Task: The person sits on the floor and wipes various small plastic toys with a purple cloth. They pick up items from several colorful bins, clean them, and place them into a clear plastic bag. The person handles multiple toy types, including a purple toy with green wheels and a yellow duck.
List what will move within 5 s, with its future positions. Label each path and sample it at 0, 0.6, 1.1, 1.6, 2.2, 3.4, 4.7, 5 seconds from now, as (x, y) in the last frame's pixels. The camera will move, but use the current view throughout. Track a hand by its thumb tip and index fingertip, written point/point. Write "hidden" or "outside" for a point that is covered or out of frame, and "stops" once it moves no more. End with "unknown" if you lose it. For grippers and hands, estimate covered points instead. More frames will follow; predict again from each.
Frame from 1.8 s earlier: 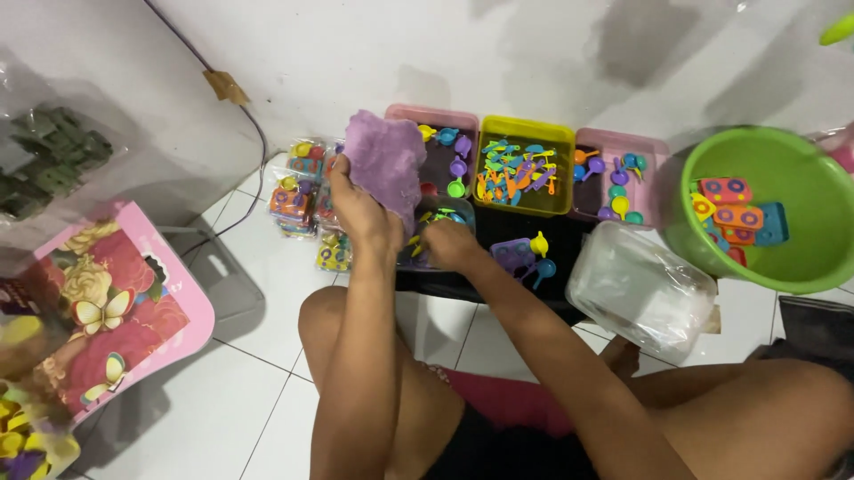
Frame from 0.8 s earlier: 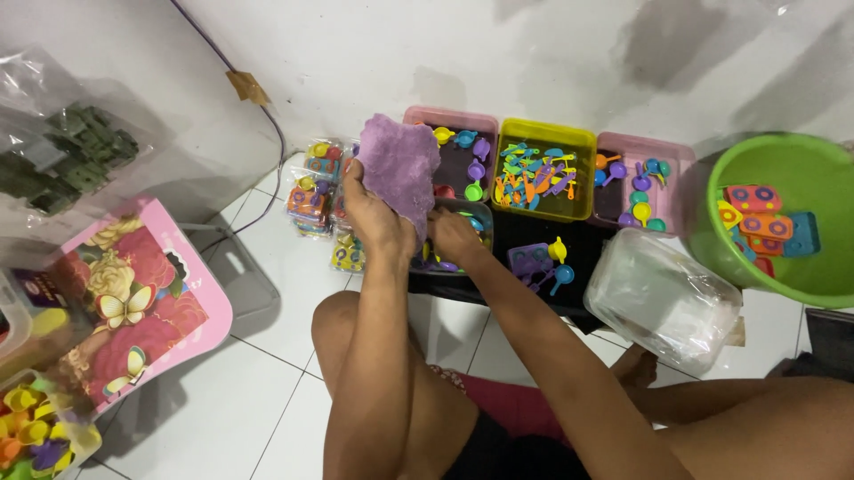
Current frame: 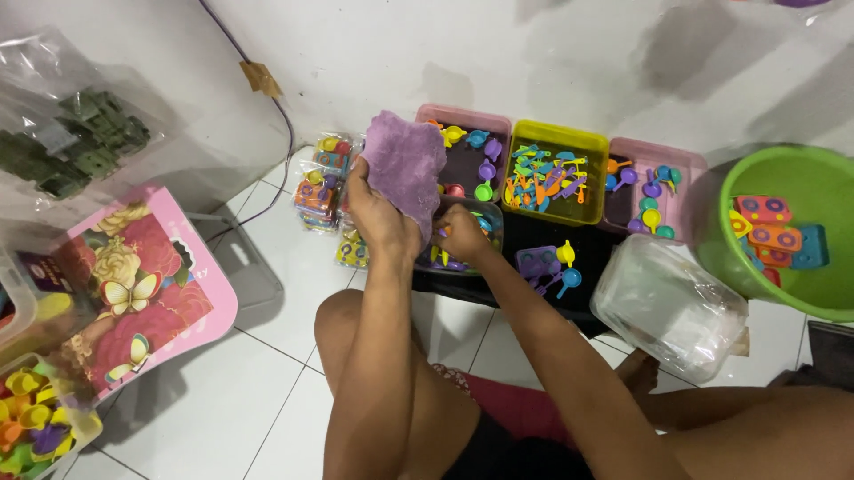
purple cloth: (404, 165) (417, 171) (419, 174) (511, 226) (581, 255) (633, 266) (615, 271) (612, 265)
pair of orange toy utensils: (442, 229) (443, 228) (444, 226) (516, 237) (589, 283) (645, 261) (639, 261) (634, 267)
left hand: (359, 157)/(369, 145) (372, 163)/(386, 150) (376, 164)/(390, 153) (486, 200)/(504, 201) (557, 217)/(589, 227) (624, 248)/(648, 257) (608, 253)/(627, 251) (604, 253)/(623, 251)
right hand: (432, 238)/(435, 229) (431, 243)/(435, 239) (449, 231)/(455, 230) (528, 237)/(527, 232) (604, 292)/(584, 288) (662, 272)/(644, 267) (647, 274)/(637, 272) (648, 279)/(636, 279)

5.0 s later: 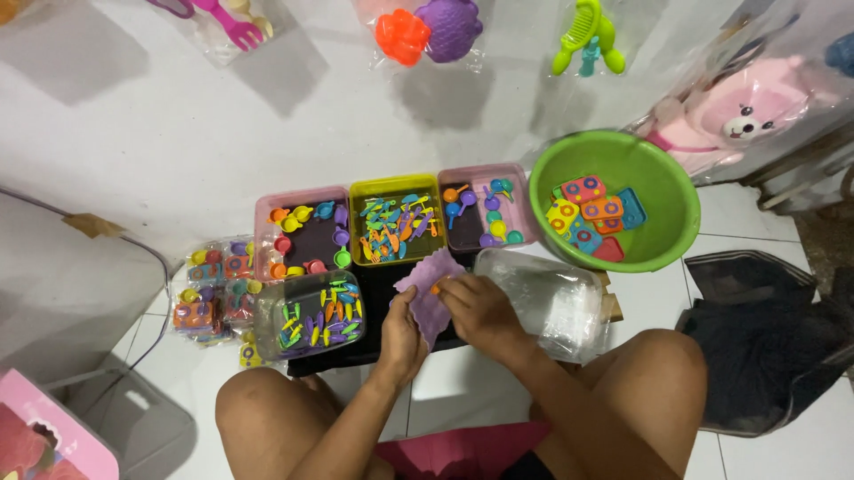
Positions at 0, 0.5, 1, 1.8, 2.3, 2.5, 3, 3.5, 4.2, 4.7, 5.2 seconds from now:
purple cloth: (428, 291) (428, 292) (428, 286) (430, 288) (430, 289) (431, 296) (433, 294) (286, 268) (212, 268) (203, 268) (210, 271)
pair of orange toy utensils: (436, 289) (434, 288) (428, 297) (429, 299) (428, 297) (438, 286) hidden hidden (402, 270) stops
left hand: (414, 284)/(436, 274) (413, 281)/(435, 274) (412, 281)/(434, 276) (416, 284)/(431, 280) (418, 281)/(432, 278) (420, 283)/(435, 279) (405, 277)/(428, 275) (228, 268)/(251, 249) (158, 283)/(181, 258) (149, 283)/(171, 259) (160, 286)/(180, 263)
right hand: (448, 296)/(443, 298) (447, 299)/(437, 297) (438, 307)/(429, 308) (436, 310)/(433, 316) (437, 305)/(433, 309) (445, 295)/(440, 301) (471, 272)/(468, 271) (425, 288)/(433, 280) (312, 295)/(316, 296) (285, 302)/(295, 296) (296, 298)/(305, 297)

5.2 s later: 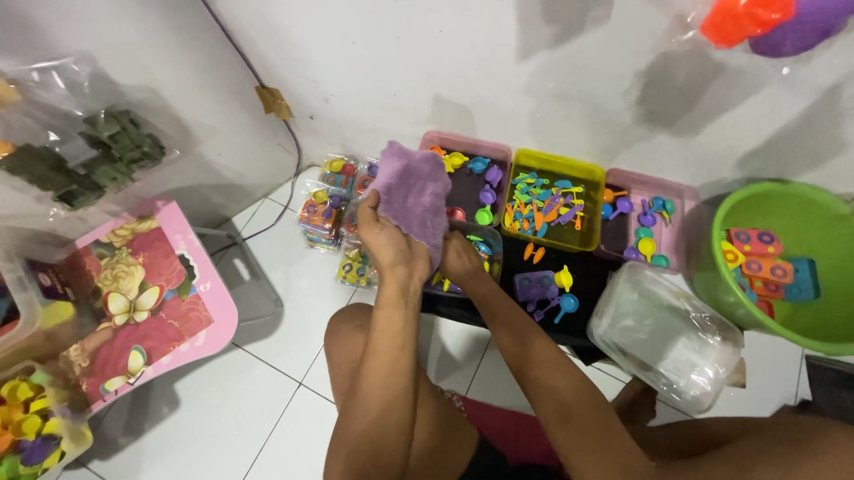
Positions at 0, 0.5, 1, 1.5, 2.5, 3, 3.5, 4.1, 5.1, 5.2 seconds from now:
purple cloth: (412, 193) (415, 197) (556, 310) (581, 389) (570, 371) (567, 372) (569, 378) (574, 387) (564, 383) (563, 383)
pair of green toy utensils: hidden (456, 244) (586, 319) (607, 404) (587, 425) (600, 405) (600, 402) (606, 397) (599, 397) (598, 397)
left hand: (370, 191)/(387, 176) (373, 193)/(393, 178) (538, 278)/(546, 289) (563, 371)/(585, 374) (558, 365)/(569, 364) (550, 365)/(561, 362) (558, 368)/(572, 363) (566, 371)/(582, 367) (554, 370)/(574, 367) (558, 370)/(577, 368)
right hand: (434, 244)/(440, 246) (457, 256)/(453, 228) (593, 322)/(597, 298) (606, 399)/(610, 400) (588, 434)/(584, 428) (606, 414)/(596, 409) (608, 418)/(594, 412) (618, 412)/(602, 405) (603, 411)/(592, 404) (604, 413)/(592, 405)

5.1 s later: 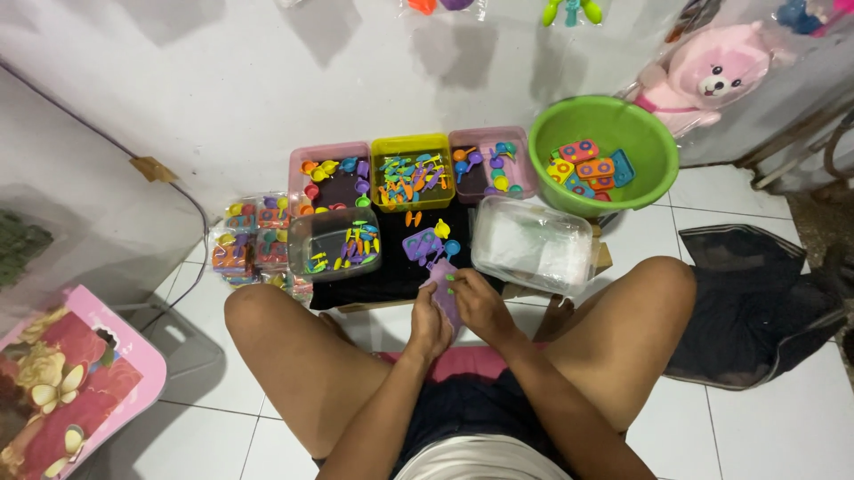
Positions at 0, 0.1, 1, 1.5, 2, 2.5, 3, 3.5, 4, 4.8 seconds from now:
pair of green toy utensils: (451, 280) (450, 280) (449, 284) (439, 290) (447, 284) (450, 280) (441, 288) (437, 290) (453, 281) (448, 287)

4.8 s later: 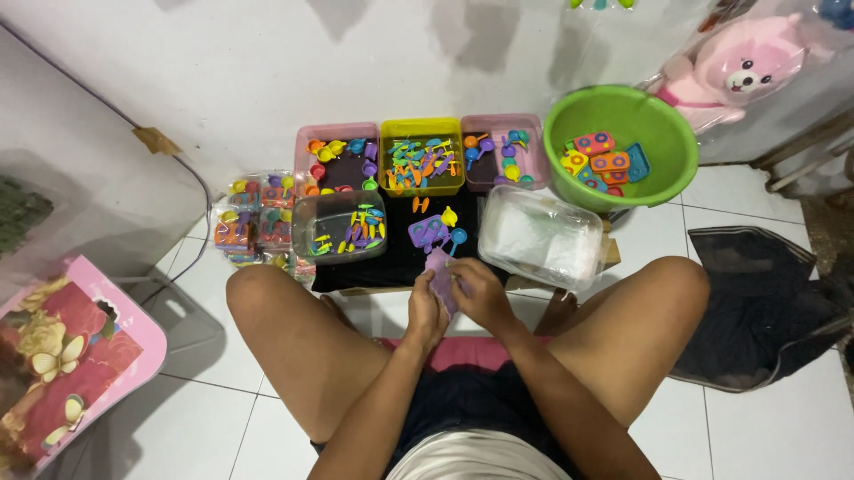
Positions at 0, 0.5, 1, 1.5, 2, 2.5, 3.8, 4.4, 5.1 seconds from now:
purple cloth: (440, 277) (377, 227) (311, 219) (331, 230) stops
pair of green toy utensils: (454, 276) (438, 227) (434, 235) stops
purple toy stove: (427, 231) (427, 231) (427, 231) (427, 231) (427, 231) (422, 225) (417, 205) (462, 200) (470, 257)
small clear plastic bag: hidden hidden (521, 227) (515, 226) (425, 240) (372, 224) (387, 221) (416, 228) (465, 267)
left hand: (428, 271)/(444, 266) (371, 206)/(384, 209) (330, 195)/(289, 200) (439, 238)/(413, 211) (424, 227)/(419, 213) (372, 228)/(364, 215) (373, 229)/(381, 221) (417, 239)/(418, 234) (461, 265)/(463, 263)
right hand: (452, 283)/(446, 276) (443, 231)/(443, 223) (498, 232)/(507, 222) (507, 219)/(509, 221) (447, 243)/(447, 242) (422, 232)/(404, 211) (417, 204)/(415, 201) (458, 195)/(454, 192) (474, 253)/(477, 253)

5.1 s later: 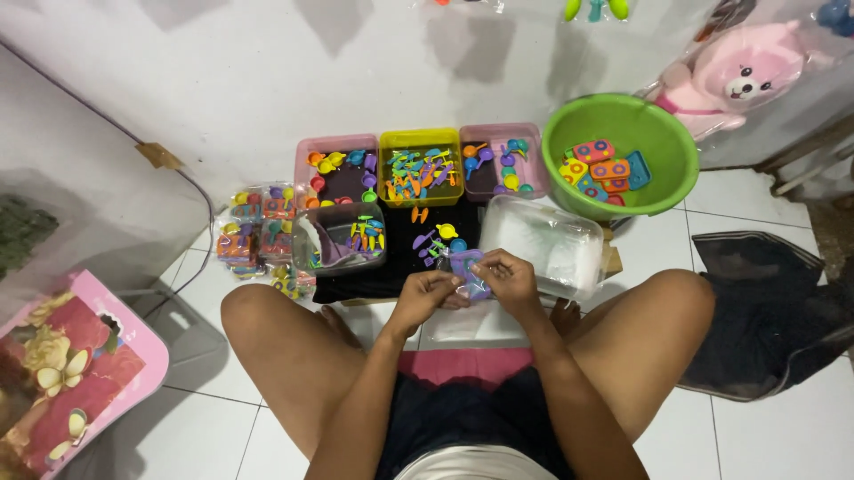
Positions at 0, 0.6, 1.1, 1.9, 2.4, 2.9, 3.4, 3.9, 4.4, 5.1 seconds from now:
purple toy stove: (470, 271) (494, 244) (486, 259) (486, 278) (480, 282) (472, 278) (470, 277) (469, 275) (469, 266) (488, 268)
small clear plastic bag: (464, 284) (472, 288) (479, 301) (478, 303) (477, 297) (470, 291) (468, 284) (467, 281) (473, 270) (488, 256)
left hand: (460, 282)/(462, 280) (466, 293)/(465, 291) (471, 295)/(470, 295) (475, 295)/(474, 292) (477, 294)/(477, 290) (466, 281)/(466, 270) (458, 274)/(462, 270) (458, 270)/(464, 265) (478, 302)/(476, 292) (479, 306)/(476, 289)
right hand: (473, 270)/(476, 270) (511, 243)/(508, 238) (498, 256)/(496, 243) (492, 268)/(485, 254) (477, 279)/(474, 260) (481, 267)/(482, 251) (479, 271)/(478, 271) (479, 269)/(477, 270) (483, 251)/(486, 258) (509, 222)/(508, 231)

